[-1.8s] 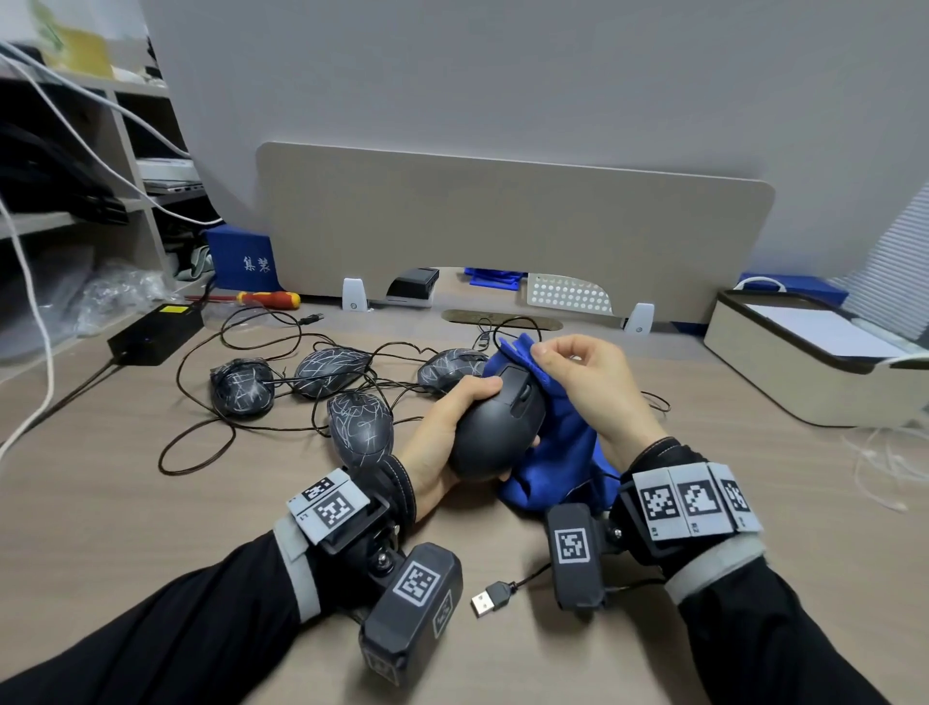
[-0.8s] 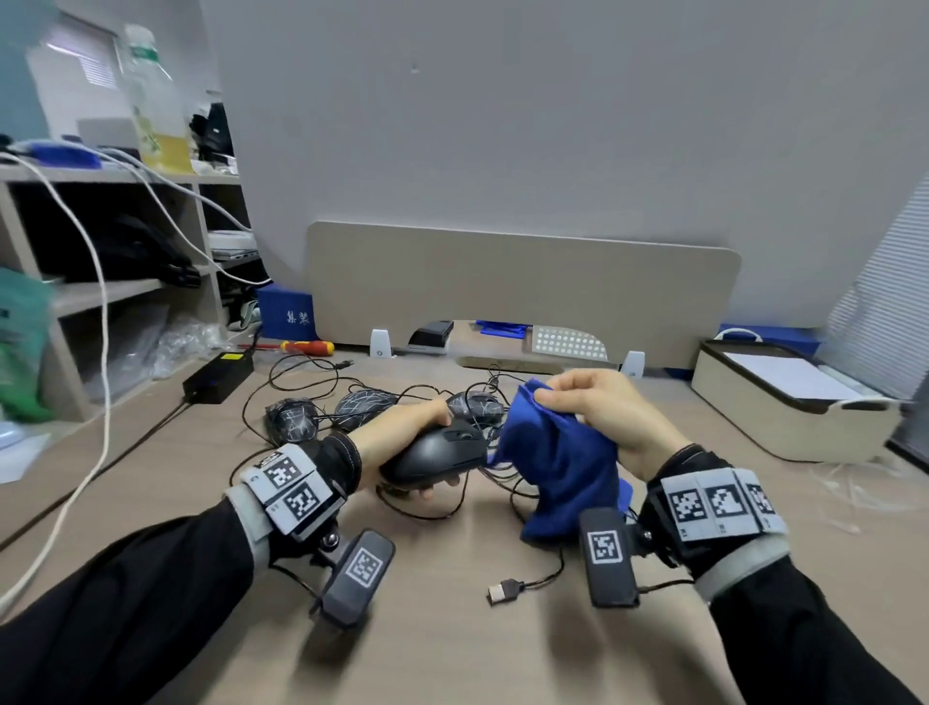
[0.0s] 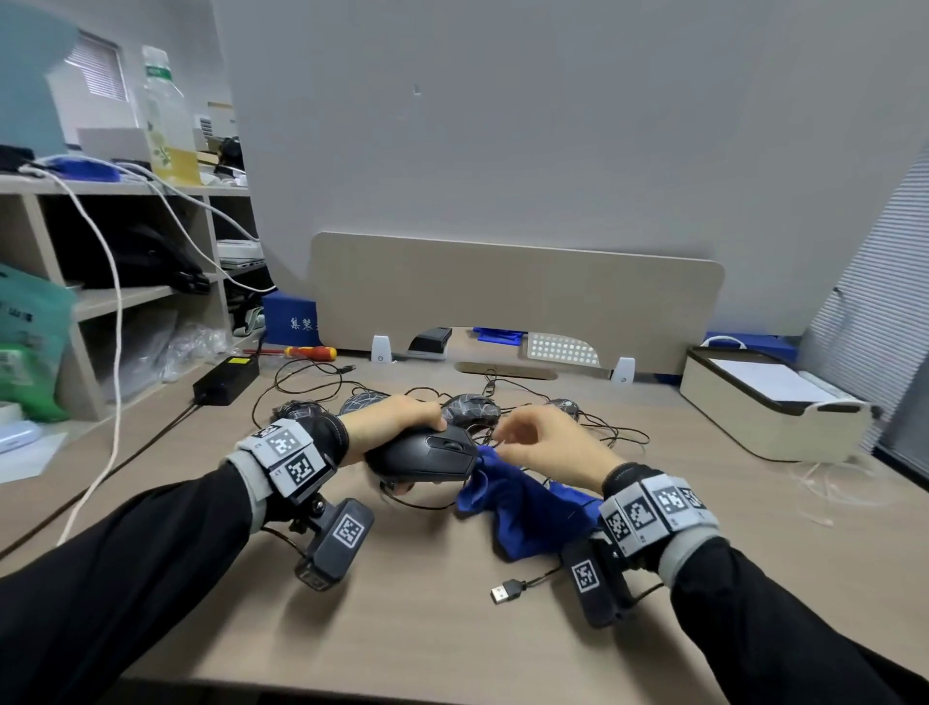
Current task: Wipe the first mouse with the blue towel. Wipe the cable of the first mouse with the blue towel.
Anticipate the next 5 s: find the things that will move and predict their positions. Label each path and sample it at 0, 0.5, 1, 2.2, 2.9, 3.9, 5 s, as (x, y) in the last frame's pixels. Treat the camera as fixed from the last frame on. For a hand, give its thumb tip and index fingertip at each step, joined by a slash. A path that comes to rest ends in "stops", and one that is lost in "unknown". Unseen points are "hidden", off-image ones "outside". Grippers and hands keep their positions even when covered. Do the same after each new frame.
plain black wired mouse: (422, 455) (405, 463) (401, 455) (388, 518) (324, 506) (268, 469) (268, 469)
blue towel: (530, 506) (515, 496) (494, 429) (479, 527) (480, 533) (458, 509) (468, 471)
black mouse cable: (428, 507) (428, 507) (428, 507) (428, 507) (428, 507) (384, 466) (424, 413)
left hand: (449, 423)/(439, 437) (430, 434)/(422, 456) (426, 425)/(425, 462) (446, 527)/(455, 483) (368, 527)/(379, 492) (342, 483)/(352, 485) (440, 416)/(422, 421)
right hand: (501, 450)/(493, 446) (508, 493)/(515, 475) (496, 374)/(497, 386) (459, 472)/(473, 486) (458, 489)/(475, 495) (438, 469)/(459, 476) (467, 422)/(480, 433)

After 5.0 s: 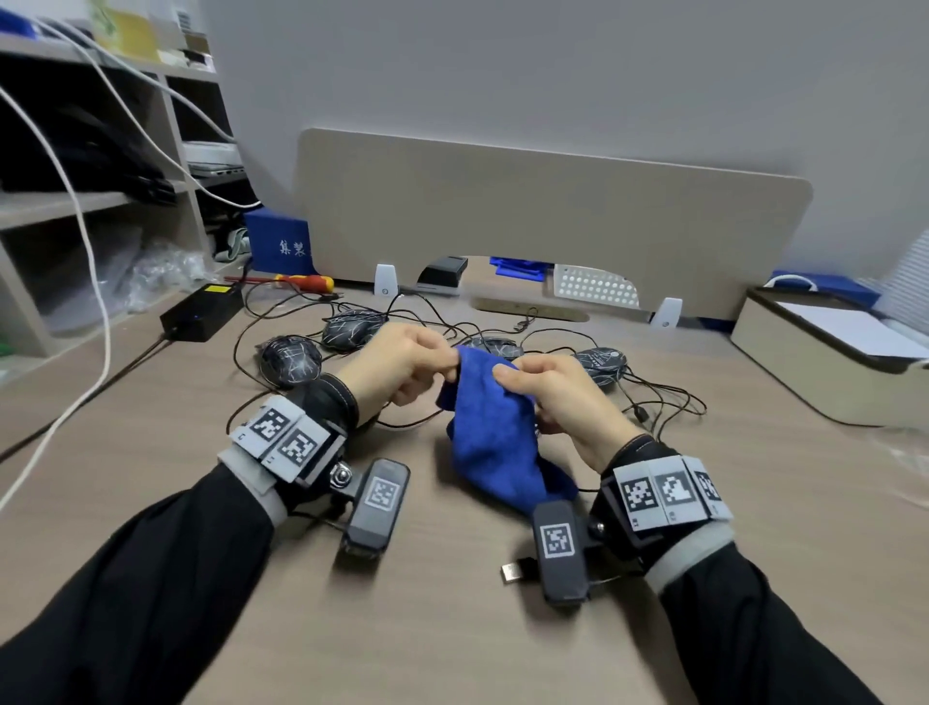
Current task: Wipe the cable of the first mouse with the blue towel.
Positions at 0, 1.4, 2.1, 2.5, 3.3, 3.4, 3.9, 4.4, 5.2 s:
blue towel: (496, 433) (498, 431) (517, 426) (503, 433) (516, 433) (514, 434) (508, 429) (517, 424) (522, 428)
black mouse cable: (447, 363) (460, 334) (427, 318) (454, 343) (421, 308) (434, 317) (450, 341) (409, 295) (375, 282)
left hand: (461, 363)/(439, 369) (444, 328)/(453, 336) (375, 282)/(371, 305) (457, 331)/(464, 358) (392, 288)/(411, 296) (436, 309)/(453, 322) (450, 337)/(459, 355) (401, 293)/(402, 316) (346, 271)/(347, 292)
right hand: (496, 372)/(514, 387) (511, 367)/(503, 380) (516, 353)/(509, 376) (486, 367)/(488, 390) (503, 370)/(514, 394) (502, 371)/(510, 396) (514, 365)/(501, 375) (516, 356)/(505, 366) (519, 364)/(520, 385)

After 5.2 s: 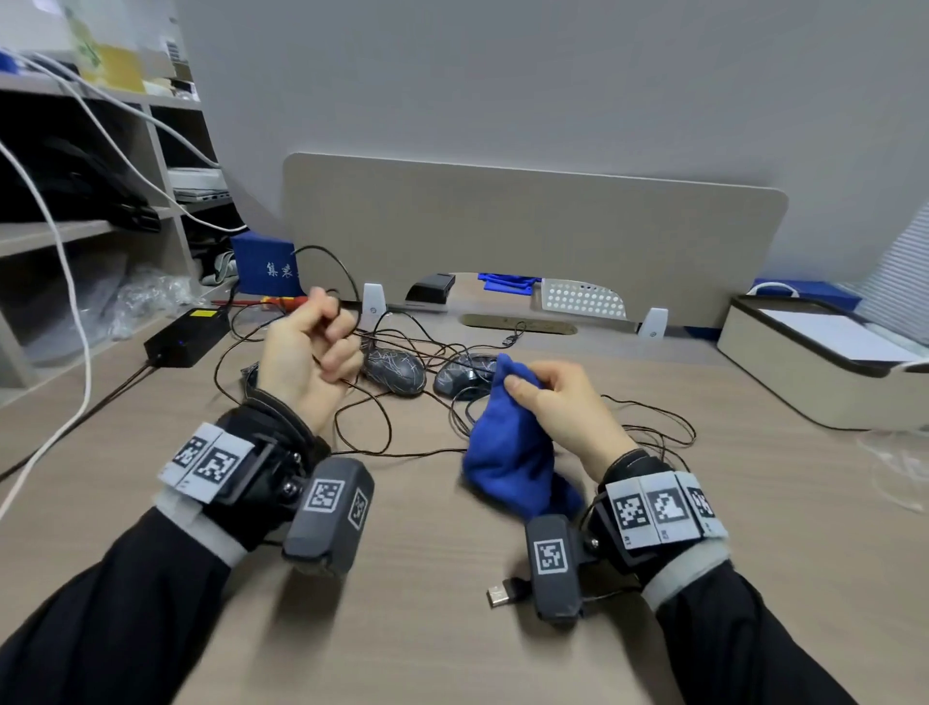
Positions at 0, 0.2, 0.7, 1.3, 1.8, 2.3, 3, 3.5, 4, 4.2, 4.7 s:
blue towel: (511, 445) (511, 442) (494, 443) (511, 439) (495, 453) (511, 445) (505, 446) (498, 451) (493, 458) (496, 450) (487, 449)
black mouse cable: (356, 305) (375, 308) (448, 359) (366, 305) (444, 340) (362, 316) (363, 312) (368, 311) (429, 341) (363, 316) (417, 332)
left hand: (328, 294)/(330, 315) (363, 303)/(363, 329) (451, 365)/(452, 388) (342, 292)/(346, 326) (453, 359)/(472, 367) (377, 314)/(392, 317) (372, 308)/(396, 310) (383, 308)/(391, 327) (420, 328)/(441, 366) (356, 292)/(378, 324) (413, 313)/(430, 356)
right hand: (505, 380)/(507, 402) (509, 376)/(506, 392) (485, 380)/(475, 392) (511, 366)/(506, 387) (470, 386)/(468, 403) (497, 373)/(502, 395) (493, 378)/(492, 397) (481, 385)/(480, 401) (471, 397)/(477, 415) (479, 388)/(483, 402) (472, 386)/(471, 402)

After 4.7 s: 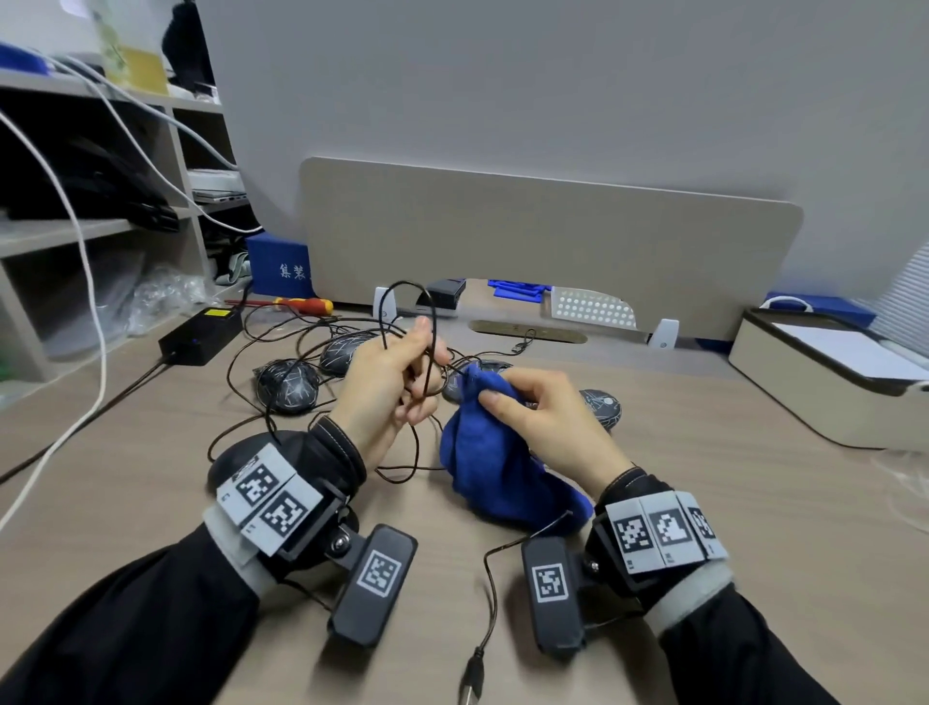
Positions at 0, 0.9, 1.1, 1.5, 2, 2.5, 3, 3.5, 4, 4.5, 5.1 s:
blue towel: (496, 456) (540, 434) (532, 413) (474, 444) (499, 443) (489, 449) (486, 433) (488, 457) (489, 438) (509, 440) (504, 435)
black mouse cable: (430, 337) (383, 327) (380, 328) (399, 342) (421, 356) (395, 329) (405, 334) (423, 343) (432, 347) (437, 350) (421, 349)
left hand: (426, 318)/(442, 361) (356, 296)/(370, 339) (381, 297)/(388, 340) (404, 308)/(422, 337) (445, 330)/(464, 357) (418, 317)/(428, 325) (417, 318)/(429, 328) (430, 332)/(435, 343) (440, 348)/(463, 358) (450, 347)/(472, 362) (421, 335)/(447, 348)
right hand: (483, 393)/(482, 408) (568, 360)/(567, 378) (562, 343)/(541, 351) (482, 384)/(462, 399) (488, 384)/(469, 393) (494, 382)/(485, 405) (499, 356)/(480, 387) (487, 388)/(477, 402) (500, 389)/(474, 381) (546, 332)/(517, 387) (534, 334)/(496, 373)

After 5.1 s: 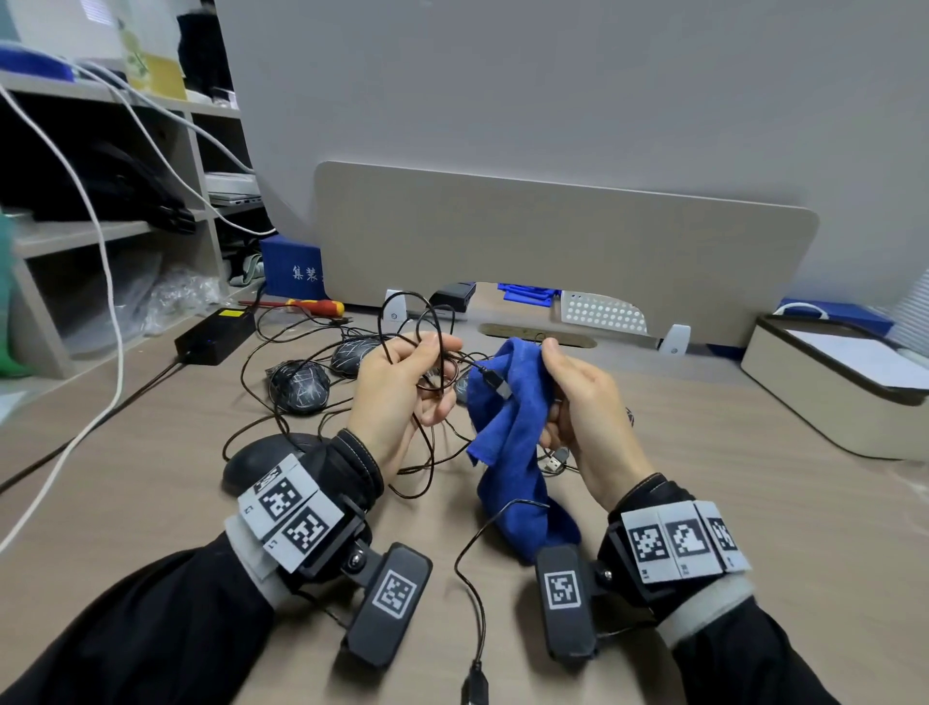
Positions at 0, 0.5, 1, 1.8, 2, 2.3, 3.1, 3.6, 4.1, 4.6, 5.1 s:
blue towel: (514, 439) (495, 464) (502, 455) (505, 440) (510, 435) (515, 432) (516, 461) (512, 473) (504, 474) (522, 331) (451, 641)
black mouse cable: (433, 352) (446, 362) (448, 367) (452, 368) (444, 365) (442, 364) (438, 362) (447, 367) (446, 366) (390, 320) (365, 313)
left hand: (433, 338)/(458, 352) (458, 345)/(480, 348) (479, 361)/(484, 369) (486, 388)/(482, 383) (480, 381)/(473, 374) (475, 379)/(468, 375) (471, 375)/(463, 372) (488, 388)/(476, 384) (480, 388)/(474, 383) (434, 342)/(430, 334) (413, 336)/(403, 325)
right hand: (545, 339)/(507, 377) (497, 395)/(482, 399) (506, 385)/(488, 389) (515, 381)/(499, 377) (533, 370)/(517, 370) (549, 347)/(522, 358) (498, 391)/(520, 417) (493, 372)/(501, 415) (495, 401)/(491, 417) (560, 253)/(542, 235) (449, 638)/(429, 582)

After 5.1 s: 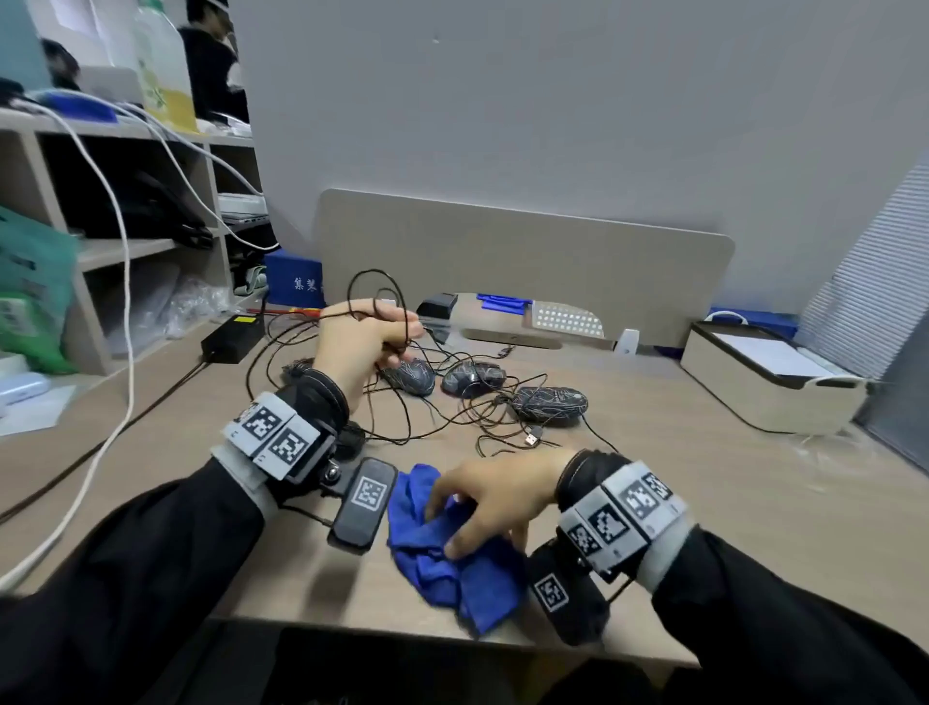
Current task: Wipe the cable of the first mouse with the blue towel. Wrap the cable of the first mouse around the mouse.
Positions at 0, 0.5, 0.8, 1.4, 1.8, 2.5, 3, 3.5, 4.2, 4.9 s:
plain black wired mouse: (350, 439) (350, 439) (350, 439) (350, 439) (319, 463) (441, 374) (452, 374) (463, 365) (491, 375) (501, 414)
blue towel: (450, 552) (508, 427) (502, 420) stops
black mouse cable: (383, 317) (437, 335) (439, 339) (441, 476) (461, 502) (470, 431) (464, 454) (457, 466) (449, 496) (439, 517)
left hand: (418, 334)/(412, 326) (459, 353)/(459, 342) (462, 358)/(463, 347) (397, 430)/(376, 424) (336, 482)/(343, 439) (452, 370)/(449, 370) (470, 376)/(456, 376) (466, 381)/(470, 363) (485, 392)/(480, 364) (504, 431)/(502, 400)
right hand: (449, 549)/(431, 518) (519, 416)/(522, 409) (489, 331)/(483, 354) (501, 442)/(509, 441) (489, 477)/(493, 483) (473, 350)/(462, 364) (455, 395)/(466, 416) (483, 399)/(502, 415) (517, 395)/(526, 398) (480, 390)/(498, 407)

